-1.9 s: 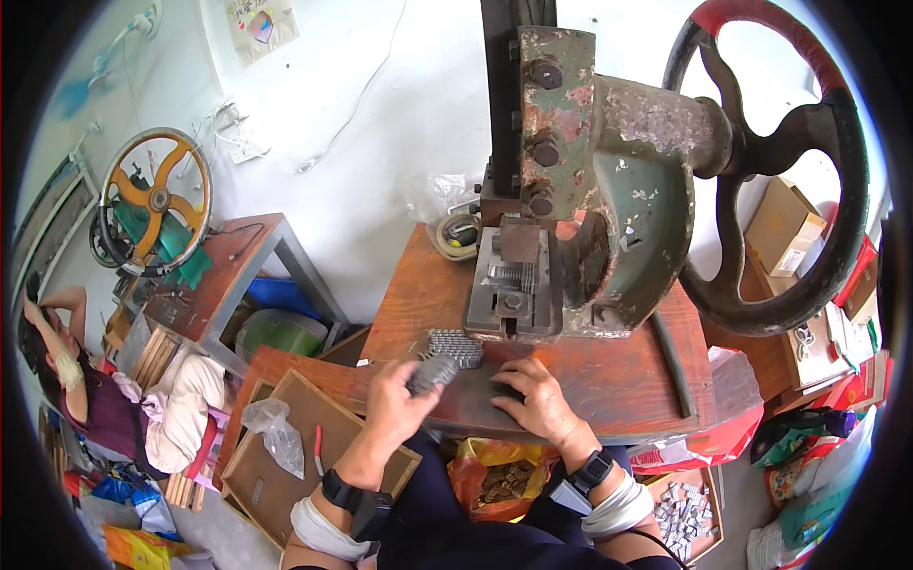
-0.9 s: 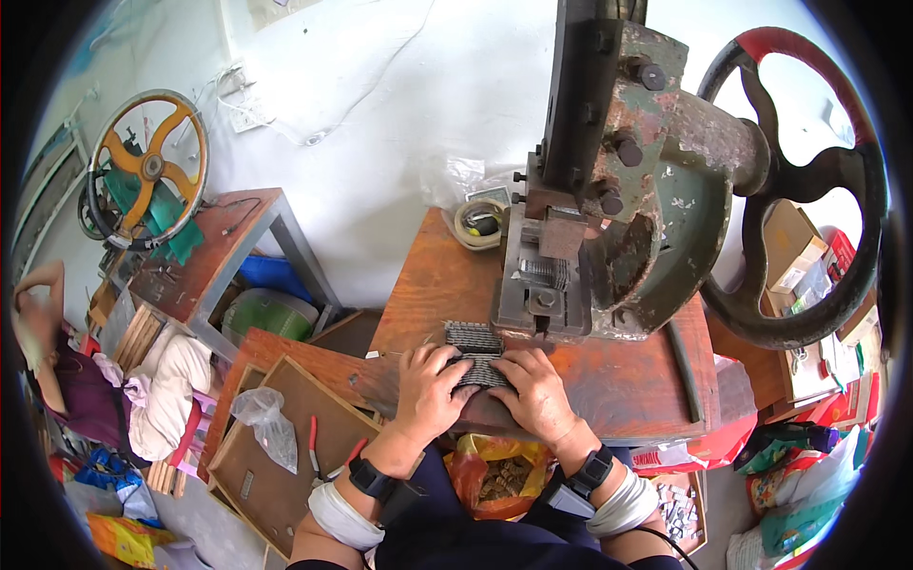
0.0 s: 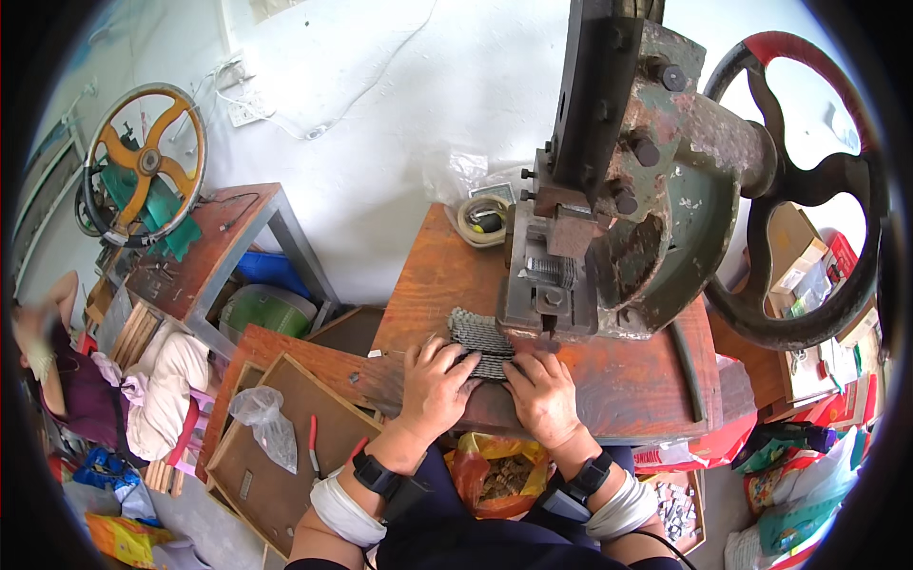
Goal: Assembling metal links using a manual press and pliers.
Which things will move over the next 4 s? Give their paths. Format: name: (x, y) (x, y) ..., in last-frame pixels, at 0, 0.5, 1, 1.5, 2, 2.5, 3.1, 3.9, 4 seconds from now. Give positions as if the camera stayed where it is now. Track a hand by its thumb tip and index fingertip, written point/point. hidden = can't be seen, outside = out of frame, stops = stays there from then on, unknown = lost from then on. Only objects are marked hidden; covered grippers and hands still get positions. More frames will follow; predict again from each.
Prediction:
bunch of metal link strips: (489, 366) (493, 369) (496, 378) (475, 372) (553, 277) (543, 270) (556, 272) stops
left hand: (473, 382)/(477, 358) (475, 382)/(478, 361) (478, 387)/(479, 365) (473, 381)/(468, 362) (553, 258)/(530, 258) (522, 260)/(527, 248) (531, 270)/(539, 249) stops
right hand: (512, 386)/(510, 367) (506, 386)/(510, 360) (501, 390)/(508, 361) (521, 399)/(529, 368) (518, 402)/(522, 382) (565, 352)/(578, 342) (550, 290)/(580, 258) (549, 298)/(575, 254) (548, 294)/(574, 249)

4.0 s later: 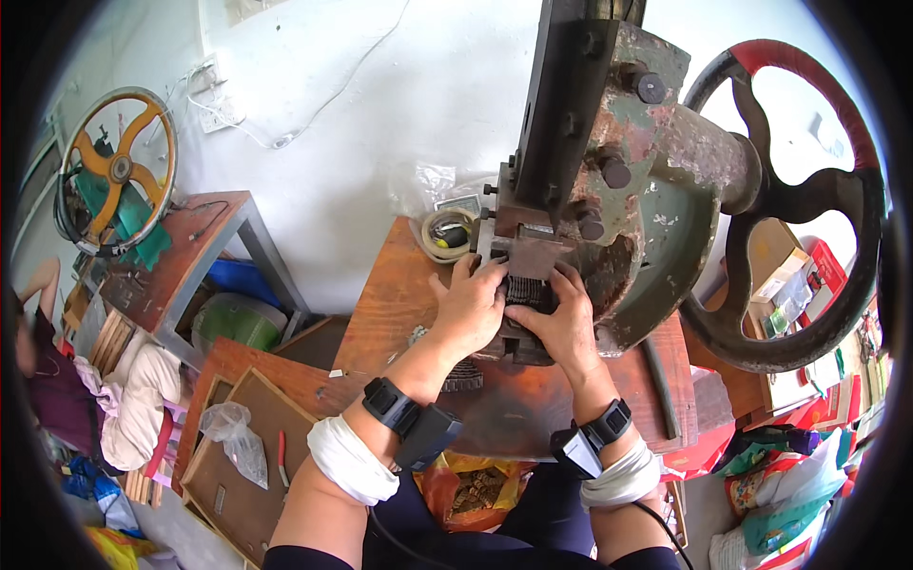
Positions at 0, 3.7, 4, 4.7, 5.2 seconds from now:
bunch of metal link strips: (525, 291) (437, 342) (517, 413) (538, 415) (550, 403)
left hand: (500, 293)/(506, 270) (445, 362)/(425, 347) (520, 430)/(513, 397) (528, 438)/(525, 385) (544, 422)/(537, 394)

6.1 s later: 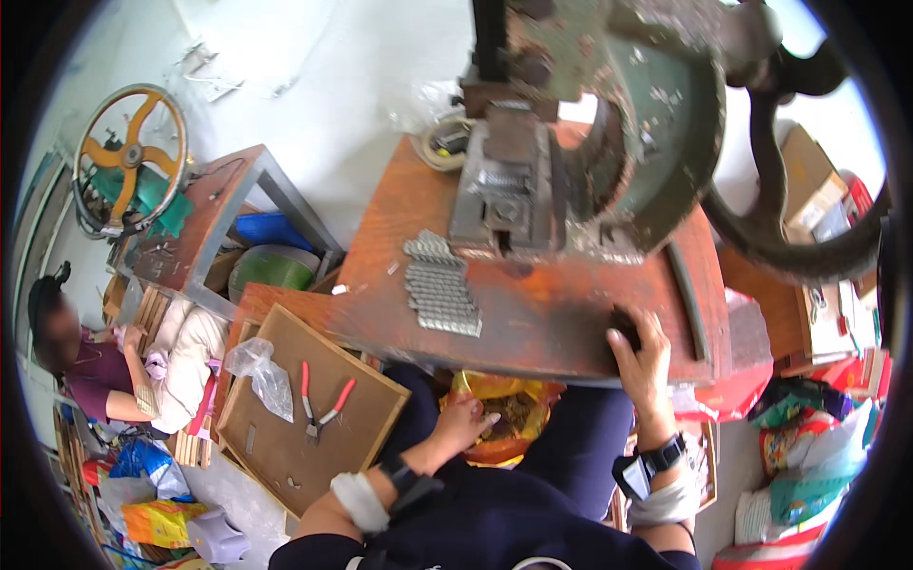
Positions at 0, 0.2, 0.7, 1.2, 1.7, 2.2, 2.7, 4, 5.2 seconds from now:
bunch of metal link strips: (442, 298) (442, 298) (442, 275) (442, 272) (442, 277) (425, 225) (456, 308) (479, 295) (456, 300)
left hand: (491, 416)/(480, 406) (455, 353)/(438, 317) (448, 303)/(443, 264) (451, 299)/(442, 262) (454, 303)/(440, 281) (442, 251)/(421, 234) (469, 330)/(456, 295) (490, 312)/(482, 285) (468, 328)/(457, 295)
right hand: (610, 335)/(621, 309) (613, 343)/(621, 321) (605, 340)/(613, 322) (604, 341)/(611, 324) (604, 340)/(610, 323) (598, 340)/(603, 325) (521, 345)/(522, 304) (525, 305)/(517, 258) (493, 322)/(490, 286)

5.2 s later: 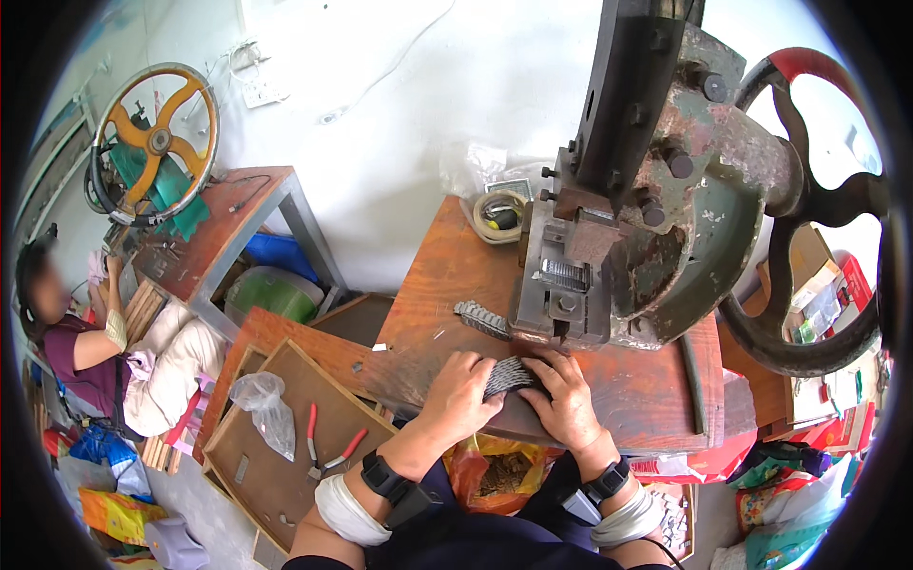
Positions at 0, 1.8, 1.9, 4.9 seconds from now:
bunch of metal link strips: (509, 376) (573, 277) (572, 273) (566, 274)
left hand: (500, 397)/(494, 365) (541, 270)/(553, 249) (541, 268)/(551, 248) (569, 286)/(553, 257)
right hand: (525, 393)/(528, 361) (562, 295)/(599, 249) (558, 289)/(600, 242) unknown

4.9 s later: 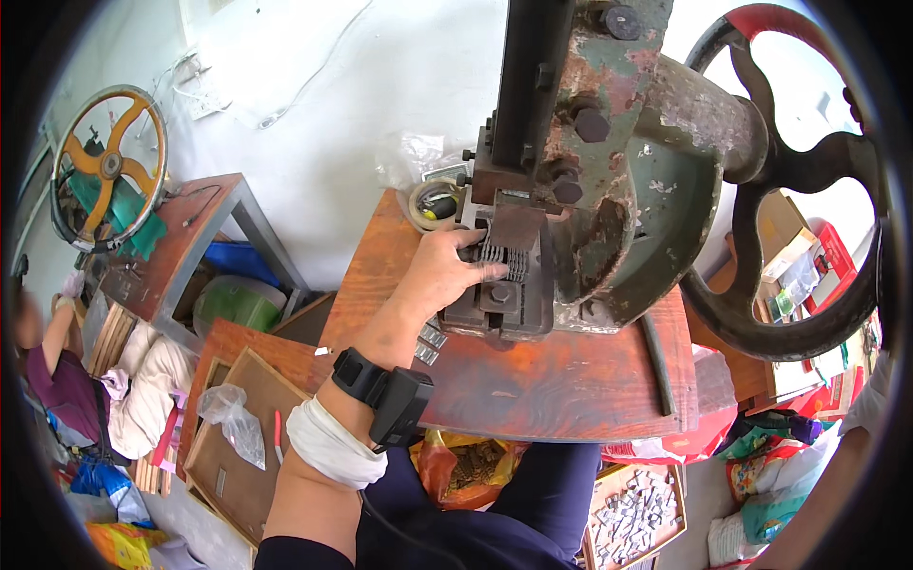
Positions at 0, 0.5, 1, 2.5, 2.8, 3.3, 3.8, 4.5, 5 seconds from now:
bunch of metal link strips: (502, 261) (438, 254) (527, 381) (516, 372) stops
small bunch of metal link strips: (429, 342) (429, 342) (429, 342) (419, 344) (417, 343) (413, 341) (411, 340) (406, 353) (379, 363)
left hand: (508, 273)/(493, 243) (437, 258)/(436, 258) (508, 398)/(505, 376) (421, 349)/(421, 335) (424, 351)/(428, 336) (412, 358)/(424, 343) (415, 366)/(419, 347) (418, 363)/(410, 324) (412, 373)/(403, 325)

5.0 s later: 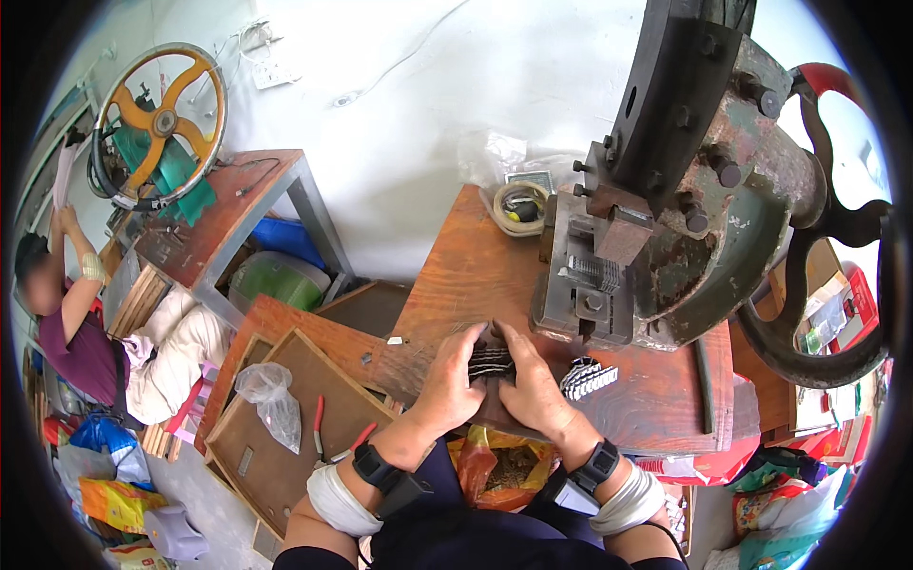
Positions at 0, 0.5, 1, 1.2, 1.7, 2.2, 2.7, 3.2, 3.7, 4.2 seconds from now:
small bunch of metal link strips: (491, 361) (489, 359) (484, 359) (485, 359) (482, 357) (479, 325) (585, 273) (584, 274) (598, 274) (596, 272)
left hand: (482, 372)/(482, 323) (480, 375)/(480, 328) (472, 373)/(474, 330) (470, 371)/(471, 332) (477, 373)/(476, 333) (484, 337)/(480, 317) (578, 262)/(565, 251) (562, 266)/(579, 247) (568, 269)/(581, 250) (570, 265)/(580, 246)
right hand: (503, 375)/(500, 322) (494, 380)/(498, 323) (496, 376)/(490, 325) (508, 373)/(509, 328) (502, 379)/(509, 334) (558, 425)/(554, 397) (576, 438)/(582, 413) (618, 315)/(632, 298) (595, 300)/(613, 291) (588, 285)/(622, 267)

